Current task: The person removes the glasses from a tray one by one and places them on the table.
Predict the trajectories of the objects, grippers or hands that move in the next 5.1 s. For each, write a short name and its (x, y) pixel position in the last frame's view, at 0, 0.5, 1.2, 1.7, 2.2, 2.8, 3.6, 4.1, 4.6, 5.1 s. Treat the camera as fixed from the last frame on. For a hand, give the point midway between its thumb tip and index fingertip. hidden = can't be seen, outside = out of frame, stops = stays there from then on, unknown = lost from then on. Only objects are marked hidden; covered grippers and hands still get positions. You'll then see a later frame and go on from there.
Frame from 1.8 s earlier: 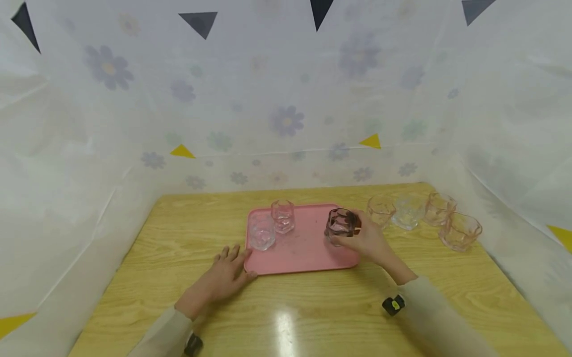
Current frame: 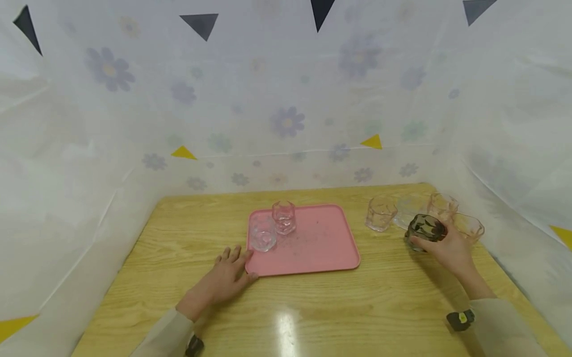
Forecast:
pink tinted glass: (283, 217) (283, 217) (283, 217) (283, 217) (283, 217) (283, 217) (283, 217) (284, 217) (286, 218) (305, 217)
right hand: (428, 228) (432, 230) (435, 230) (439, 220) (395, 210) (326, 214) (289, 212) (285, 213) (287, 215) (306, 213)

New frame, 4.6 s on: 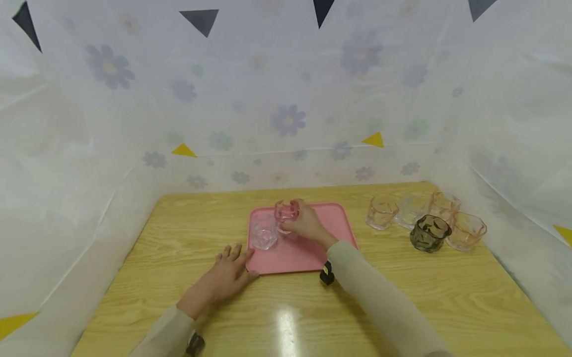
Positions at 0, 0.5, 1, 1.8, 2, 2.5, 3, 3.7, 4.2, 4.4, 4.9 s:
pink tinted glass: (287, 216) (306, 215) (336, 219) (370, 228) (376, 229) (389, 232) (393, 233) stops
right hand: (287, 213) (307, 211) (336, 216) (370, 224) (376, 225) (389, 227) (394, 229) (397, 231) (400, 227) (400, 223) (366, 216)

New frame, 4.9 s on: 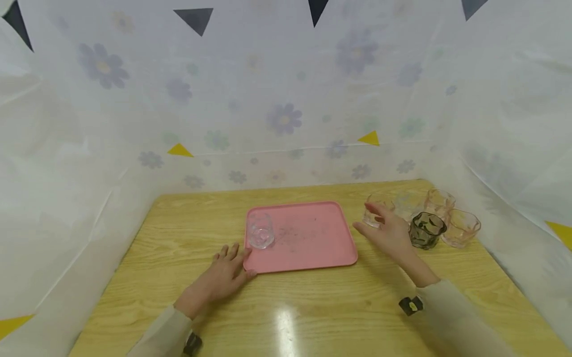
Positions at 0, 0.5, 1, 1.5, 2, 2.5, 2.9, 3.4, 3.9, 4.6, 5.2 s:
clear glass: (260, 231) (260, 231) (260, 231) (260, 231) (261, 231) (261, 231) (266, 232) (286, 230) (310, 230) (350, 245) (391, 256)
right hand: (362, 214) (312, 214) (284, 220) (270, 225) (264, 226) (263, 227) (268, 229) (287, 227) (311, 227) (354, 241) (395, 254)

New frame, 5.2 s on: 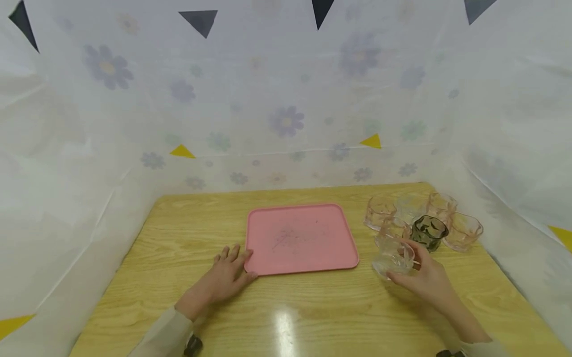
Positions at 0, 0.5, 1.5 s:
clear glass: (393, 259) (428, 265) hidden
right hand: (397, 257) (434, 262) unknown

